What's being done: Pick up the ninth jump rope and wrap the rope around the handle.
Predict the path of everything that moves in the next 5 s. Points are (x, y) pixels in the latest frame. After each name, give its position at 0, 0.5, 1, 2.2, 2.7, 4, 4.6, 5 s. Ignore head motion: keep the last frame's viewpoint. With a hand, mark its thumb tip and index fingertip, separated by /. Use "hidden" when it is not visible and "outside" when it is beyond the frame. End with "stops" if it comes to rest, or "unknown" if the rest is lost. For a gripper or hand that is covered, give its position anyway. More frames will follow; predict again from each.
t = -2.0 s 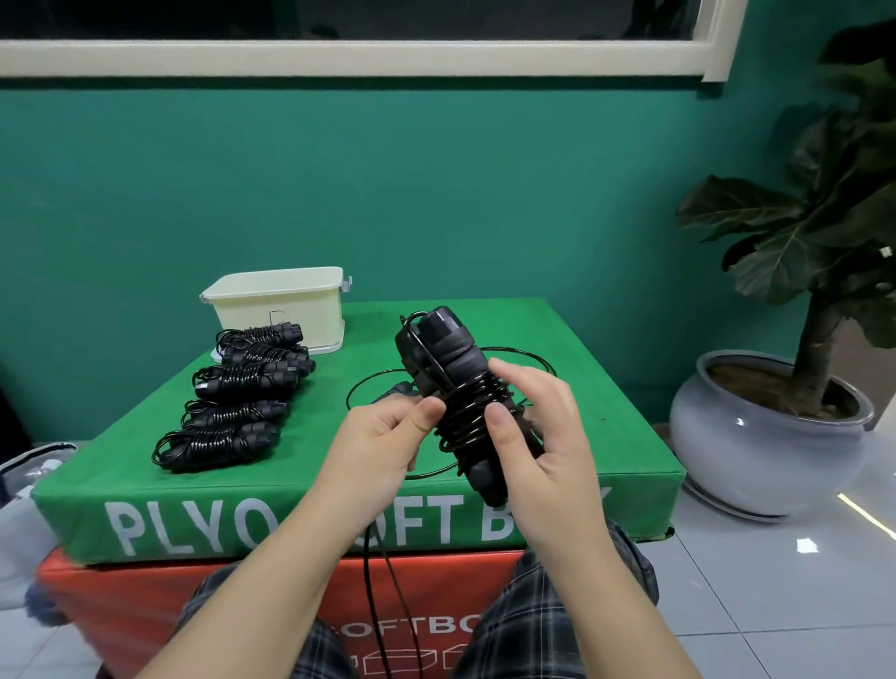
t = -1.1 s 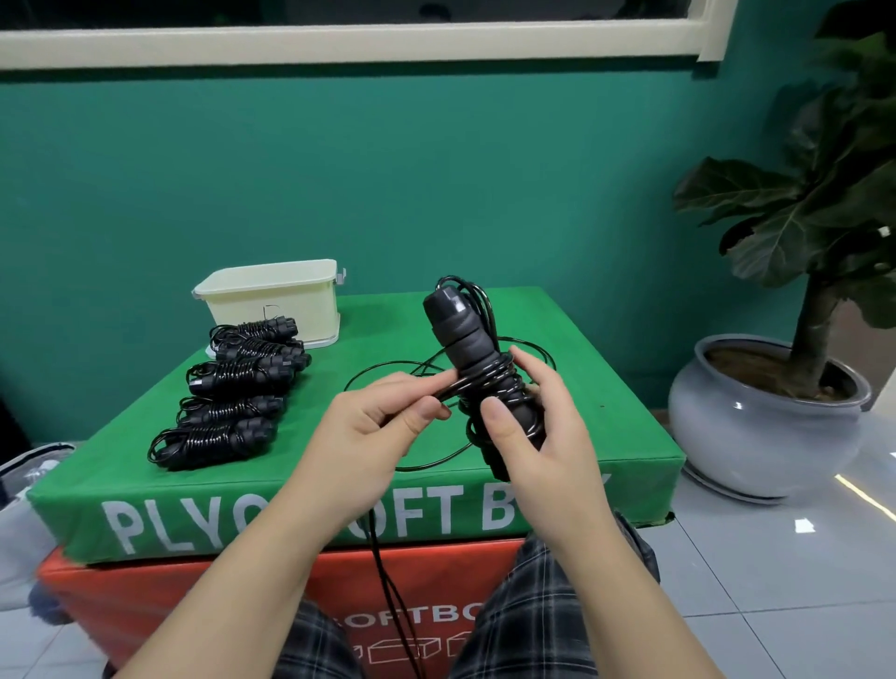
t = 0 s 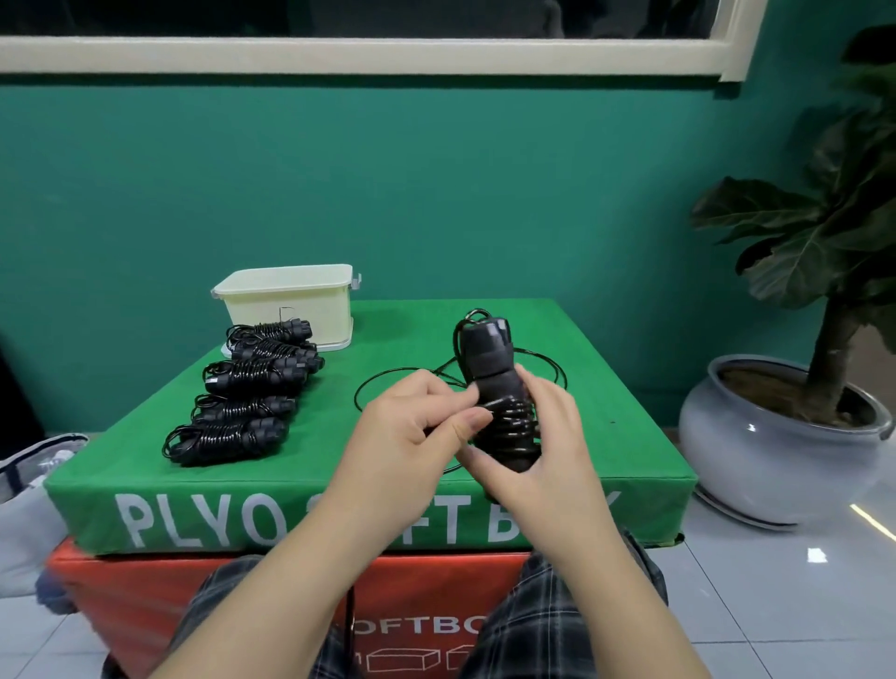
black jump rope with foam handles: (497, 399) (505, 406) (481, 421) (491, 406) (467, 430) (509, 416) (485, 427) (500, 407)
left hand: (480, 407)/(493, 403) (466, 407)/(493, 381) (462, 396)/(470, 421) (439, 413)/(439, 396) (448, 387)/(434, 449) (456, 404)/(463, 424) (452, 394)/(424, 453) (476, 417)/(480, 420)
right hand: (457, 442)/(494, 369) (484, 429)/(511, 365) (485, 434)/(496, 375) (471, 427)/(498, 379) (489, 419)/(486, 371) (485, 426)/(516, 363) (510, 405)/(495, 383) (466, 440)/(503, 367)

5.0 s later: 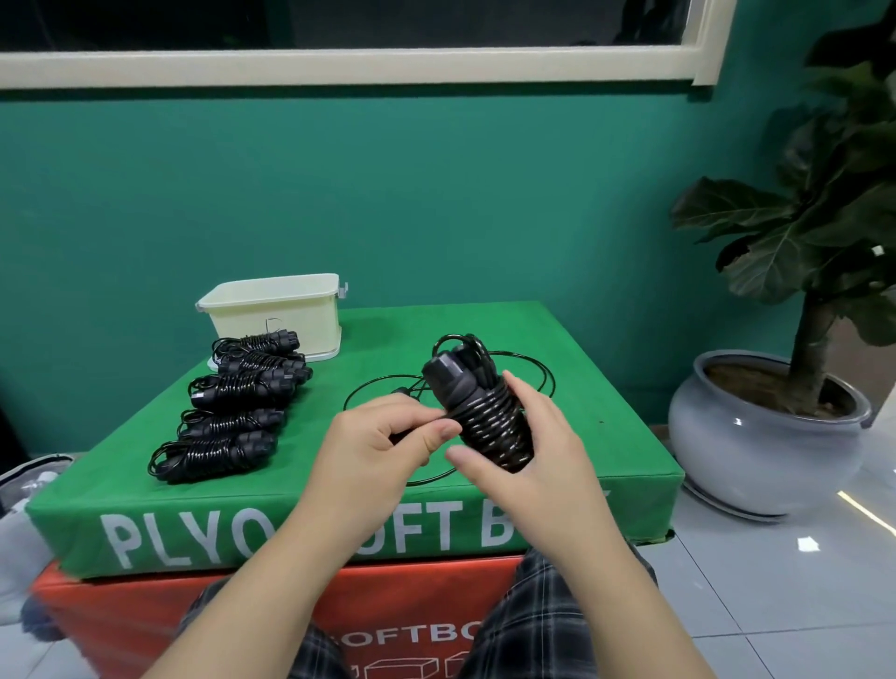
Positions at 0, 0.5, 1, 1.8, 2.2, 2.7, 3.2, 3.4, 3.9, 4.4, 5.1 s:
black jump rope with foam handles: (483, 413) (478, 441) (481, 426) (479, 464) (468, 470) (474, 469) (468, 476) (480, 484) (463, 455) (462, 475) (450, 475)
left hand: (459, 423)/(462, 427) (442, 423)/(424, 412) (461, 416)/(453, 444) (454, 384)/(456, 389) (442, 372)/(478, 396) (492, 407)/(493, 399) (482, 409)/(490, 395) (502, 421)/(506, 409) (467, 390)/(485, 389) (475, 408)/(487, 399) (472, 411)/(482, 396)
right hand: (450, 447)/(485, 372) (458, 440)/(476, 406) (504, 404)/(486, 368) (469, 441)/(467, 368) (466, 414)/(476, 375) (494, 405)/(483, 403) (489, 402)/(511, 364) (542, 393)/(532, 375) (533, 415)/(515, 385) (506, 409)/(503, 366) (482, 417)/(458, 377)

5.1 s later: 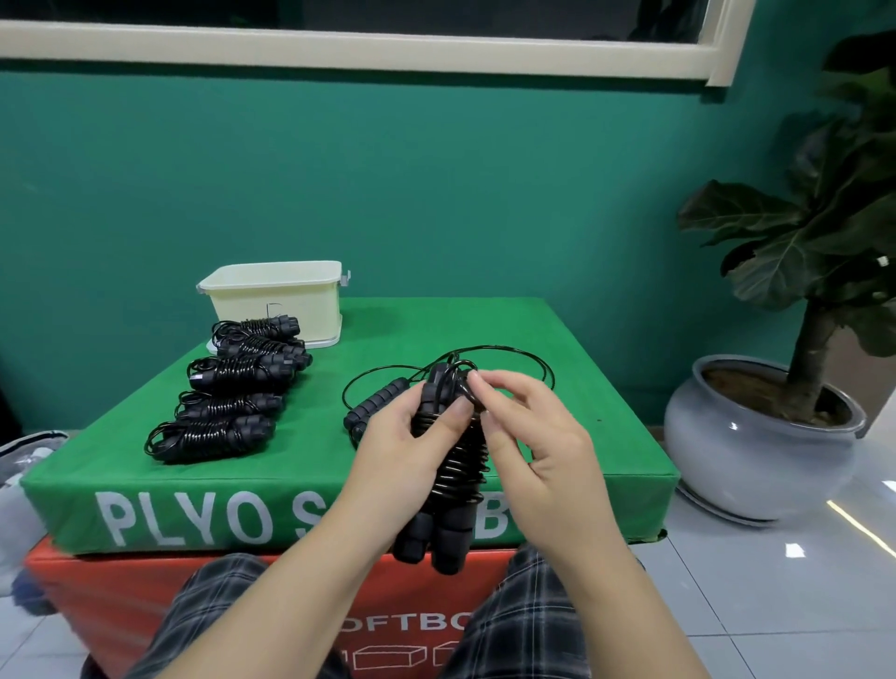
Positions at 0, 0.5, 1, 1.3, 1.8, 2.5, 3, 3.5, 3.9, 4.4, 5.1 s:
black jump rope with foam handles: (451, 465) (459, 459) (461, 453) (468, 449) (476, 450) (466, 431) (473, 431) (462, 436) (467, 448) (453, 461) (447, 465)
left hand: (475, 402)/(485, 388) (498, 409)/(493, 377) (492, 408)/(459, 346) (498, 407)/(461, 339) (507, 420)/(484, 351) (491, 405)/(501, 366) (486, 407)/(506, 371) (486, 410)/(496, 397) (478, 405)/(485, 385) (463, 410)/(483, 395) (455, 406)/(468, 404)
right hand: (485, 408)/(463, 367) (487, 402)/(494, 368) (514, 394)/(498, 353) (532, 387)/(527, 355) (501, 396)/(513, 351) (498, 407)/(498, 377) (512, 402)/(517, 369) (501, 408)/(515, 369) (497, 405)/(499, 370) (480, 416)/(481, 377) (466, 417)/(471, 405)

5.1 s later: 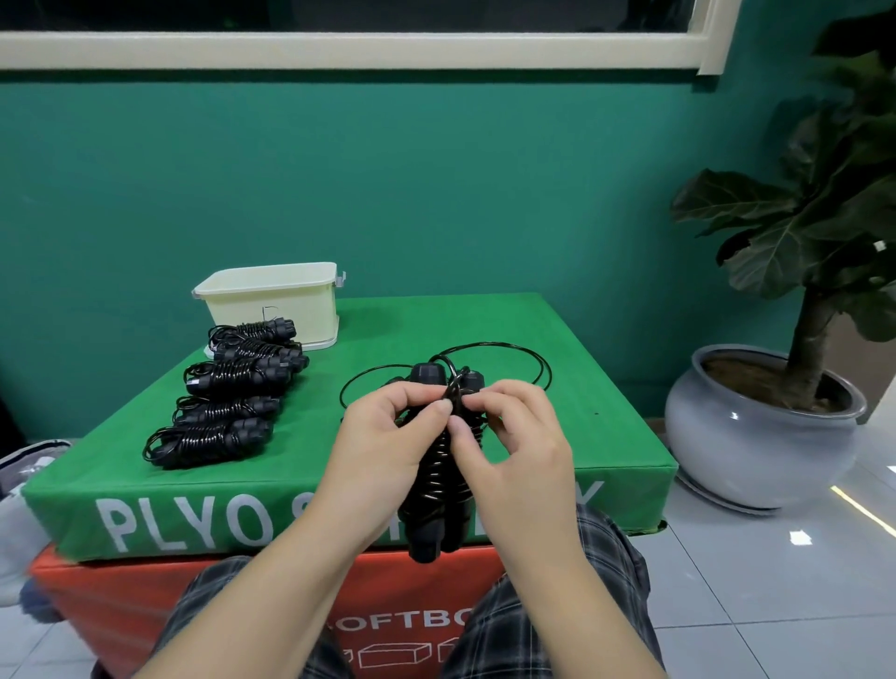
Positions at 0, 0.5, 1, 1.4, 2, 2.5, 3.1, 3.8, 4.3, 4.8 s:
black jump rope with foam handles: (438, 462) (442, 469) (440, 471) (444, 460) (437, 455) (442, 465) (463, 451) (479, 446) (472, 461) (359, 438)
left hand: (445, 403)/(457, 401) (449, 407)/(470, 395) (453, 407)/(465, 408) (445, 404)/(453, 397) (463, 416)/(467, 398) (478, 411)/(478, 412) (441, 379)/(449, 378) (451, 386)/(429, 414) (442, 425)/(431, 447) (319, 408)/(329, 427)
right hand: (455, 414)/(461, 402) (456, 416)/(458, 411) (455, 419)/(451, 428) (456, 421)/(453, 428) (456, 413)/(452, 416) (483, 398)/(474, 417) (432, 429)/(477, 349) (452, 428)/(489, 357) (437, 459)/(467, 401) (386, 434)/(404, 389)

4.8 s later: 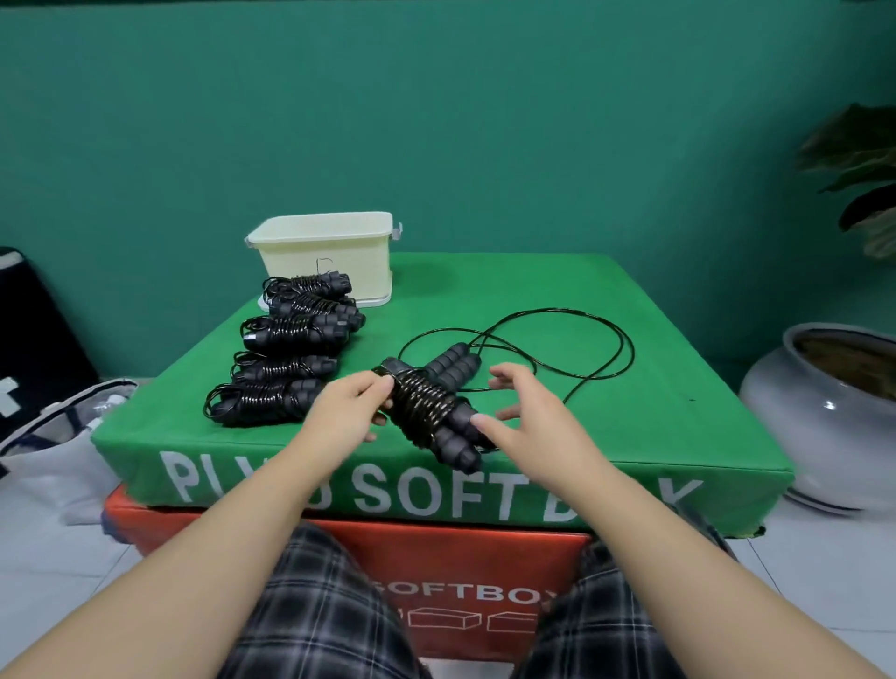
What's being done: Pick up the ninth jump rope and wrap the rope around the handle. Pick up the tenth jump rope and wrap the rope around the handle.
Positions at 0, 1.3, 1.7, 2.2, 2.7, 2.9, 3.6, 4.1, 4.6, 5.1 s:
black jump rope with foam handles: (428, 413) (291, 354) stops
black jump rope with foam handles: (451, 368) (451, 368) (467, 381) (507, 388) (563, 434) (540, 454) (481, 414) (547, 409) (593, 441) (609, 449)
left hand: (388, 378)/(398, 399) (452, 390)/(417, 357) (466, 398)/(470, 371) (507, 425)/(502, 376) (521, 431)/(516, 392) (559, 402)/(527, 358) (466, 364)/(459, 342) (429, 356)/(429, 434) (502, 407)/(474, 453) (509, 438)/(467, 464)
right hand: (466, 415)/(485, 363) (507, 441)/(503, 408) (498, 418)/(500, 387) (507, 403)/(510, 393) (535, 429)/(544, 408) (508, 459)/(513, 426) (466, 488)/(511, 377) (608, 438)/(581, 376) (654, 475)/(615, 405) (663, 483)/(622, 413)

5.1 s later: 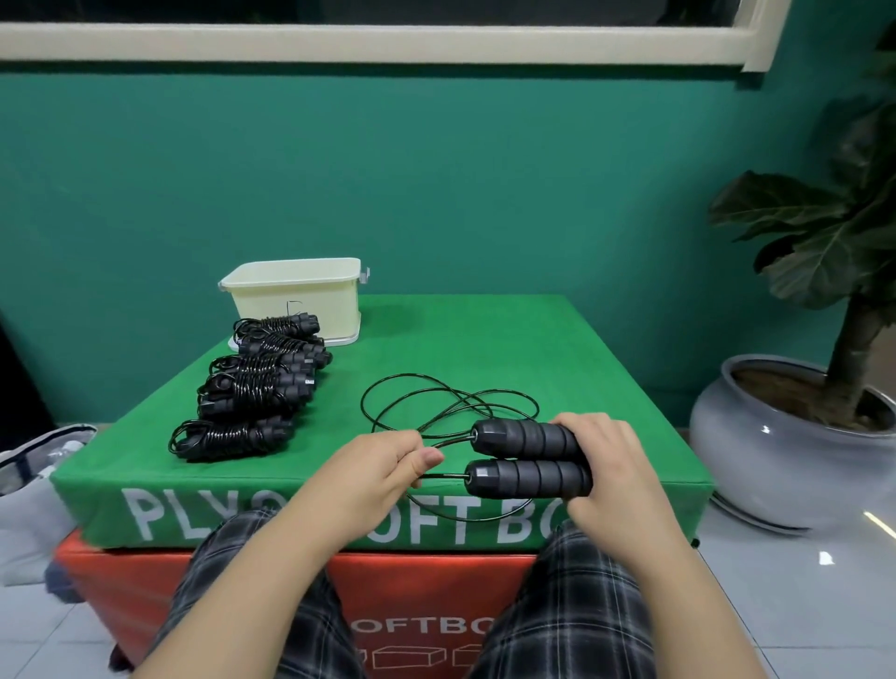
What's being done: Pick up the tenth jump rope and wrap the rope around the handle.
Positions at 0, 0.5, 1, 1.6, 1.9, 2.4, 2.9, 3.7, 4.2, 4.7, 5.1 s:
black jump rope with foam handles: (529, 458) (565, 428) (567, 431) (483, 468) (422, 519) (458, 439) (508, 411) (473, 411) (465, 401) (459, 397) (477, 403)
left hand: (441, 449)/(410, 477) (447, 421)/(445, 451) (505, 479)/(544, 435) (413, 428)/(418, 428) (432, 433)/(395, 408) (537, 447)/(501, 455) (514, 479)/(505, 510) (476, 449)/(439, 485) (444, 412)/(442, 466) (408, 402)/(428, 411) (435, 397)/(436, 437)
right hand: (584, 490)/(546, 430) (566, 479)/(565, 436) (533, 433)/(513, 440) (481, 511)/(490, 470) (467, 564)/(457, 506) (502, 531)/(520, 488) (524, 468)/(550, 450) (499, 415)/(515, 412) (457, 444)/(496, 395) (475, 425)/(466, 425) (528, 403)/(474, 416)

